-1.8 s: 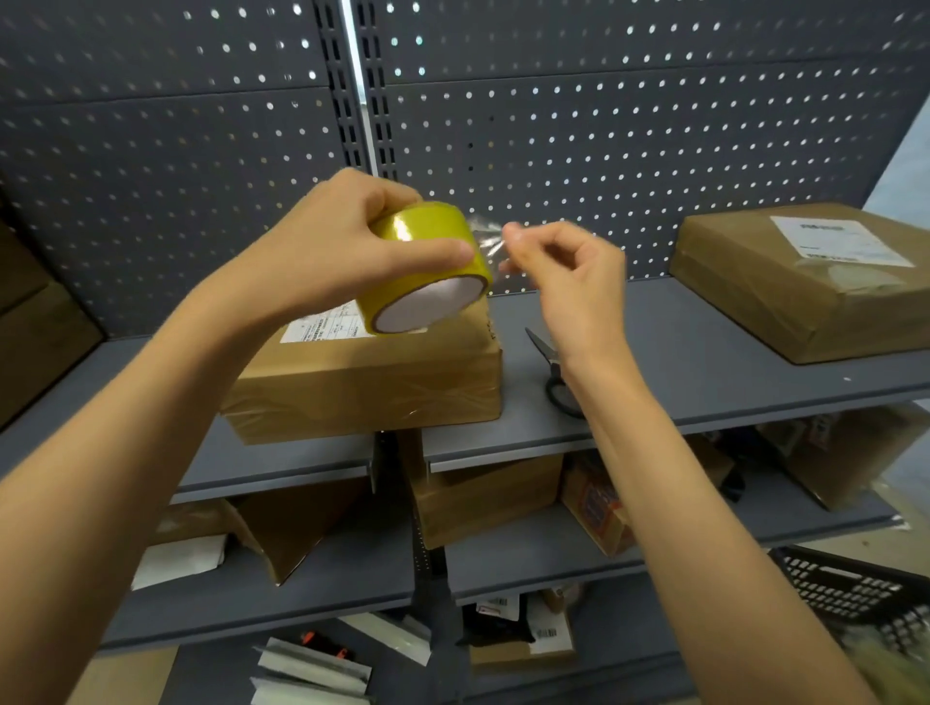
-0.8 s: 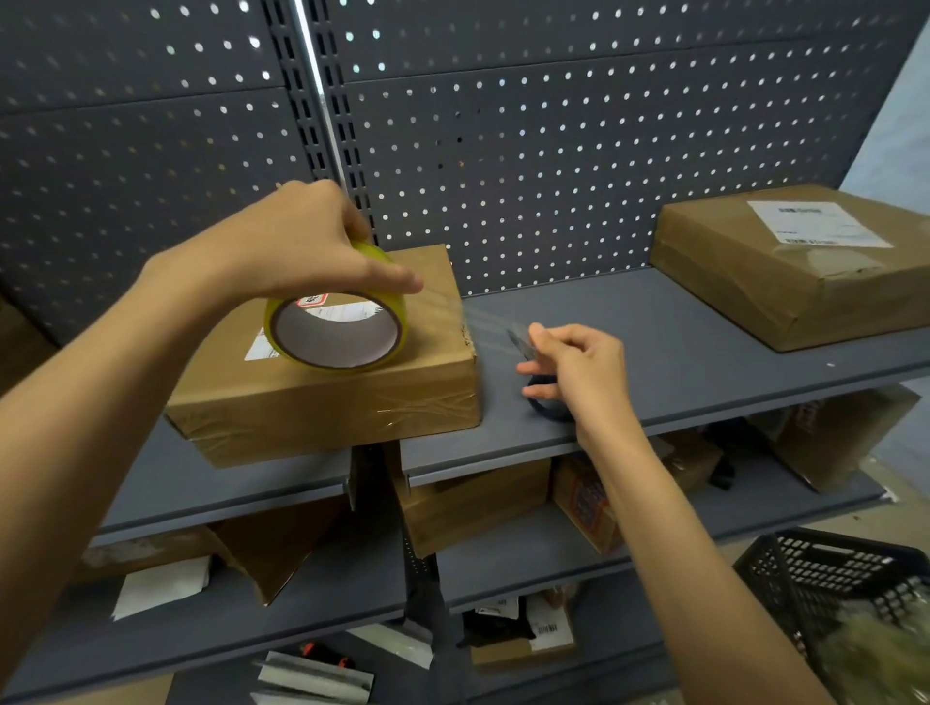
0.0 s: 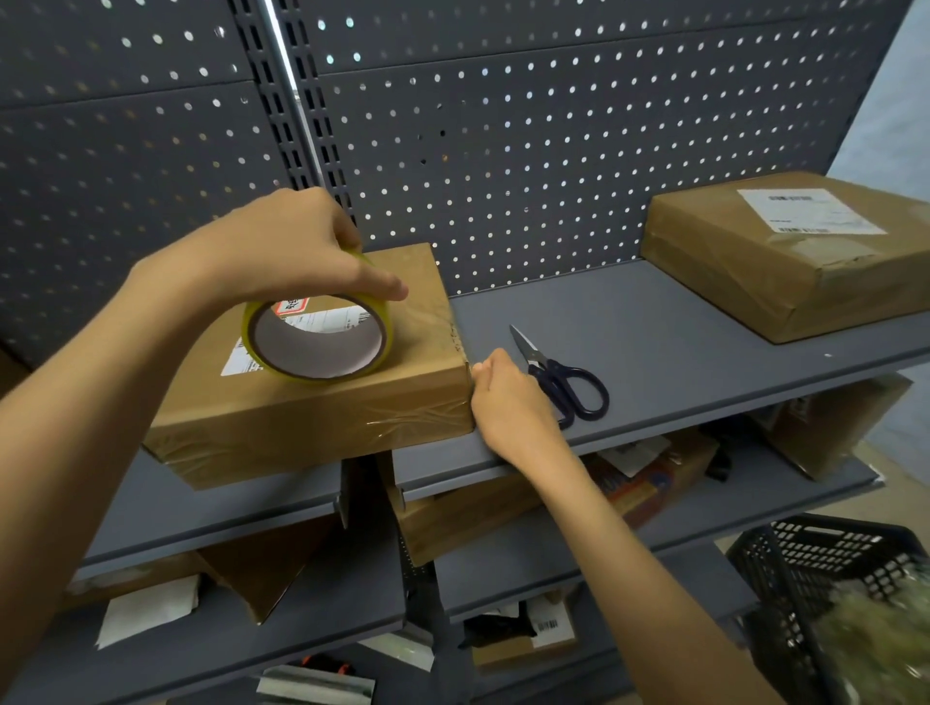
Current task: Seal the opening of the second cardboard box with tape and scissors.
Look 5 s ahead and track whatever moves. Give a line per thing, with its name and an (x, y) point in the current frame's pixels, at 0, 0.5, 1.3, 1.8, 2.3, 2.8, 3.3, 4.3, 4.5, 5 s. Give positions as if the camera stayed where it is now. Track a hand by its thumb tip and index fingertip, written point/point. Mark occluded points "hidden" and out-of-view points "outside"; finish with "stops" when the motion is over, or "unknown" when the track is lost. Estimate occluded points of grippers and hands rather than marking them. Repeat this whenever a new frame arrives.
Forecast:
dark-handled scissors: (554, 376) (554, 376) (554, 376) (554, 376) (547, 376) (543, 349) (537, 390) (507, 418) (479, 402) (466, 389)
left hand: (414, 285)/(324, 285) (412, 285)/(334, 290) (409, 282)/(332, 288) (405, 279)/(352, 286) (406, 279)/(396, 286) (400, 285)/(382, 301) (393, 284)/(391, 300) (391, 298)/(381, 304) stops
right hand: (483, 355)/(481, 380) (454, 346)/(447, 333) (421, 384)/(465, 327) (471, 375)/(484, 322) (548, 380)/(568, 372) (533, 349)/(566, 330) (519, 388)/(553, 365) (476, 435)/(537, 391) (454, 414)/(523, 375) (453, 390)/(499, 361)

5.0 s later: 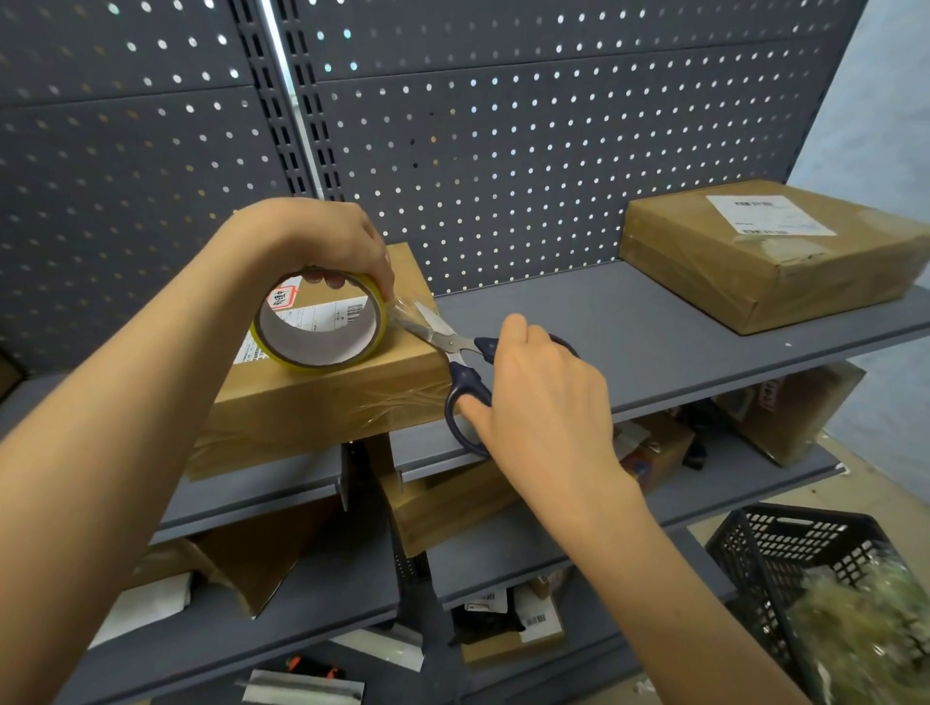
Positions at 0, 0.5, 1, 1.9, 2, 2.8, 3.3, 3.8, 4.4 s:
yellow tape roll: (318, 315) (312, 317) (302, 319) (266, 286) (274, 290) (286, 292) (64, 315) (104, 393) (72, 425)
dark-handled scissors: (468, 360) (459, 365) (461, 334) (527, 274) (519, 293) (515, 349) (534, 375) stops
left hand: (392, 293)/(381, 300) (386, 290)/(376, 296) (369, 277)/(364, 288) (334, 211)/(330, 231) (345, 222)/(343, 238) (356, 224)/(343, 191) (35, 260)/outside (109, 390)/(86, 370) (167, 294)/(166, 293)
right hand: (450, 372)/(493, 346) (459, 371)/(483, 361) (454, 348)/(496, 332) (524, 288)/(562, 284) (515, 307)/(548, 301) (534, 338)/(533, 329) (420, 253)/(431, 259) (346, 270)/(360, 270) (449, 229)/(450, 258)

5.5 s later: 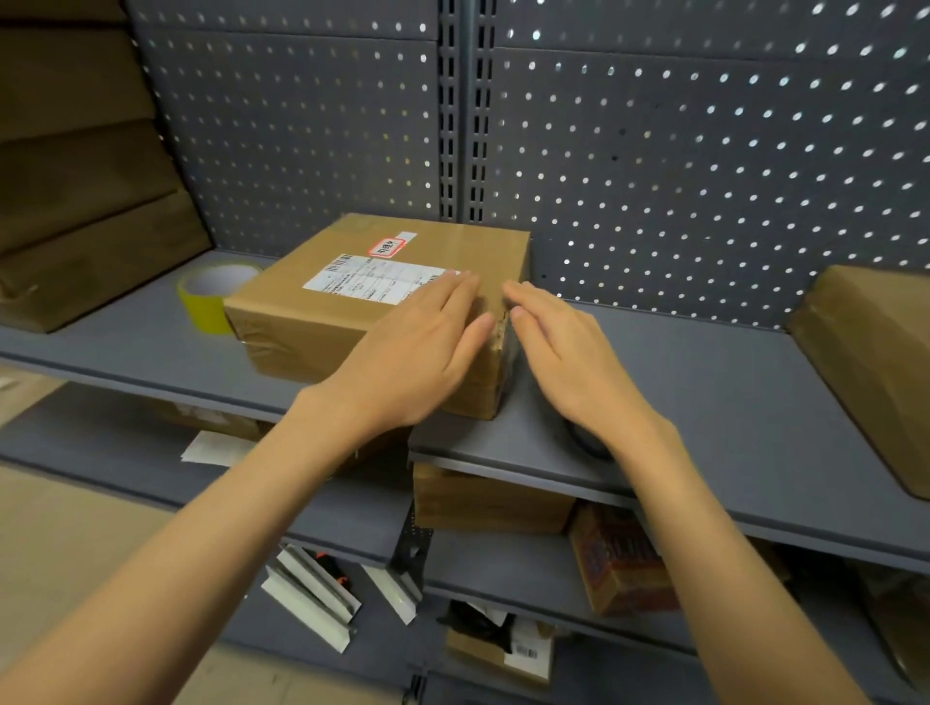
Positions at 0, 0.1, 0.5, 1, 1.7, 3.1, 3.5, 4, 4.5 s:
cardboard box with central shipping label: (385, 307) (385, 307) (385, 307) (385, 307) (385, 307) (383, 307) (388, 242) (462, 173) (768, 166)
left hand: (491, 312)/(476, 274) (503, 323)/(484, 283) (488, 331)/(492, 296) (495, 324)/(508, 280) (495, 312)/(504, 278) (274, 268)/(278, 277) (225, 202)/(250, 217) (293, 138)/(305, 122) (551, 150)/(534, 119)
right hand: (517, 305)/(500, 278) (505, 312)/(485, 284) (504, 292)/(490, 271) (499, 321)/(508, 313) (513, 327)/(505, 315) (482, 310)/(522, 307) (519, 266)/(552, 256) (643, 217)/(660, 212) outside

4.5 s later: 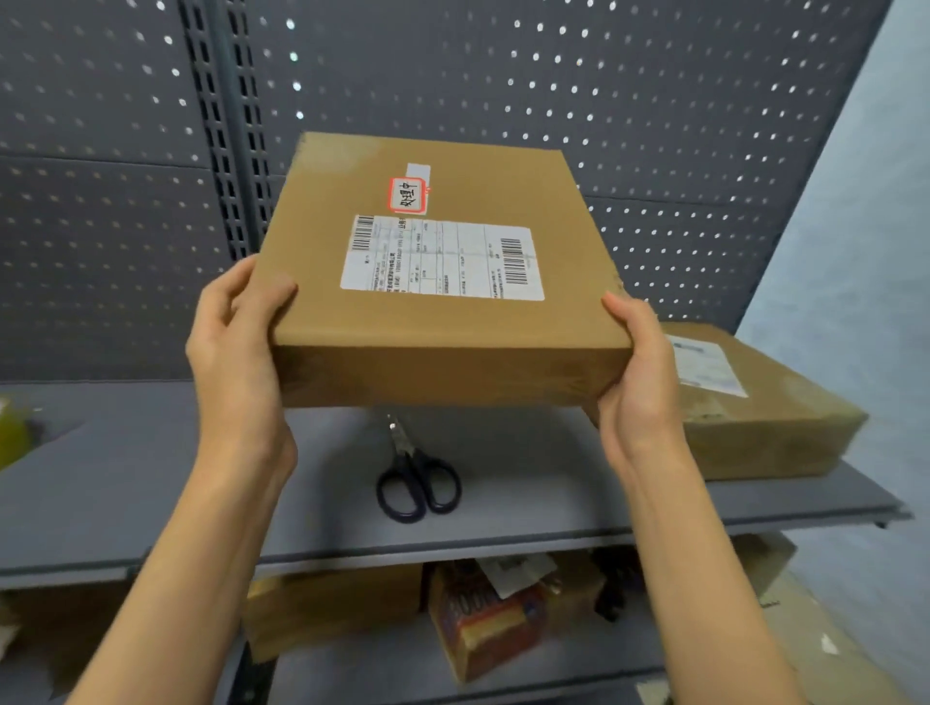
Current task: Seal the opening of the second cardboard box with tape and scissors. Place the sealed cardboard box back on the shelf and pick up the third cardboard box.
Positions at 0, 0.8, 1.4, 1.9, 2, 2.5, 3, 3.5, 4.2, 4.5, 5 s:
cardboard box with central shipping label: (445, 273) (661, 278) (703, 341) (693, 343) (689, 341) (683, 342) (687, 333) stops
left hand: (284, 270)/(274, 245) (585, 266)/(553, 243) (678, 319)/(632, 307) (684, 318)/(651, 311) (686, 314)/(654, 311) (695, 314)/(665, 299) (710, 266)/(675, 262) (441, 269)/(396, 272) unknown
right hand: (599, 296)/(581, 277) (835, 264)/(806, 261) (861, 318)/(839, 310) (860, 324)/(831, 322) (860, 323)/(832, 319) (874, 314)/(839, 317) (874, 285)/(858, 266) (648, 272)/(638, 248) outside outside outside

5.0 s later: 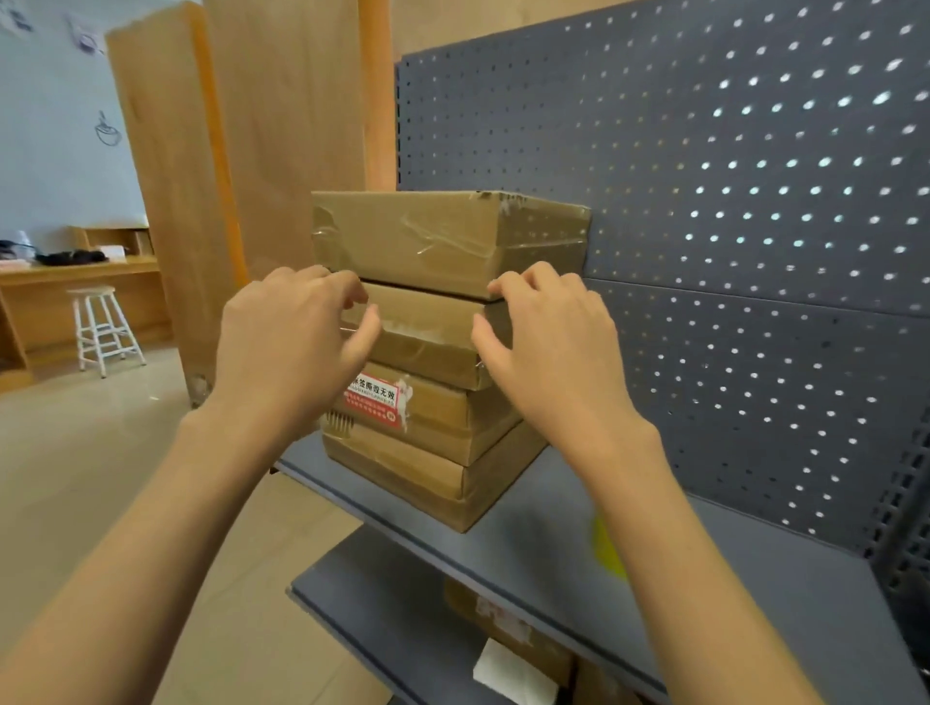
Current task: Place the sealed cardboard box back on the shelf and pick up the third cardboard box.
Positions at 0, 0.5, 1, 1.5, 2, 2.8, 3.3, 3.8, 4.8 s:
cardboard box with frayed corners: (448, 240) (448, 240) (467, 251) (473, 192) (584, 166) outside outside outside outside
left hand: (376, 292)/(360, 291) (340, 247)/(336, 225) (338, 171)/(360, 207) (329, 151)/(341, 159) (433, 149)/(437, 148) (857, 366)/(755, 323) (858, 550)/(798, 504) (830, 631)/(773, 577) outside
right hand: (479, 304)/(494, 290) (450, 244)/(487, 223) (459, 167)/(503, 224) (492, 165)/(511, 184) (733, 184)/(729, 188) outside outside outside outside

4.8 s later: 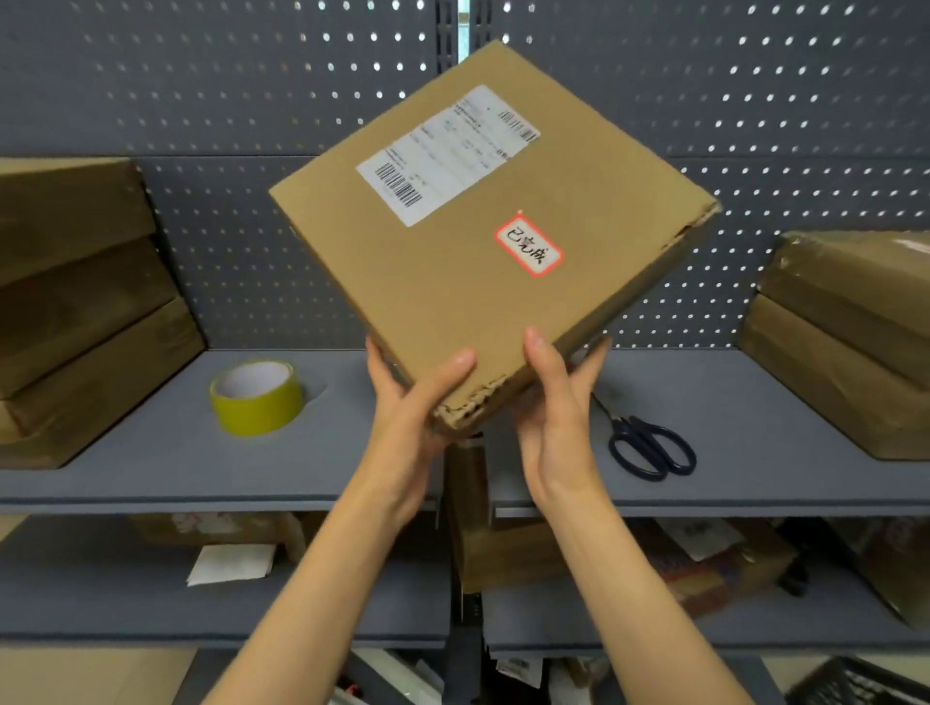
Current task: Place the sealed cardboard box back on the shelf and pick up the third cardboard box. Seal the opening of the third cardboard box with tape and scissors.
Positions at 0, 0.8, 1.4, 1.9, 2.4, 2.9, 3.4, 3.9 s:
cardboard box with frayed corners: (487, 233) (457, 366) (463, 378) stops
left hand: (474, 368)/(411, 311) (363, 385)/(384, 383) (372, 411)/(357, 340) (371, 417)/(382, 362) (363, 407)/(380, 369) (361, 412)/(378, 371) (357, 410)/(377, 373) (339, 413)/(333, 385)
right hand: (519, 338)/(592, 309) (585, 387)/(567, 368) (567, 369)/(578, 343) (367, 411)/(380, 358) (361, 404)/(362, 369) (363, 407)/(364, 372) (362, 407)/(365, 376) (355, 411)/(360, 372)

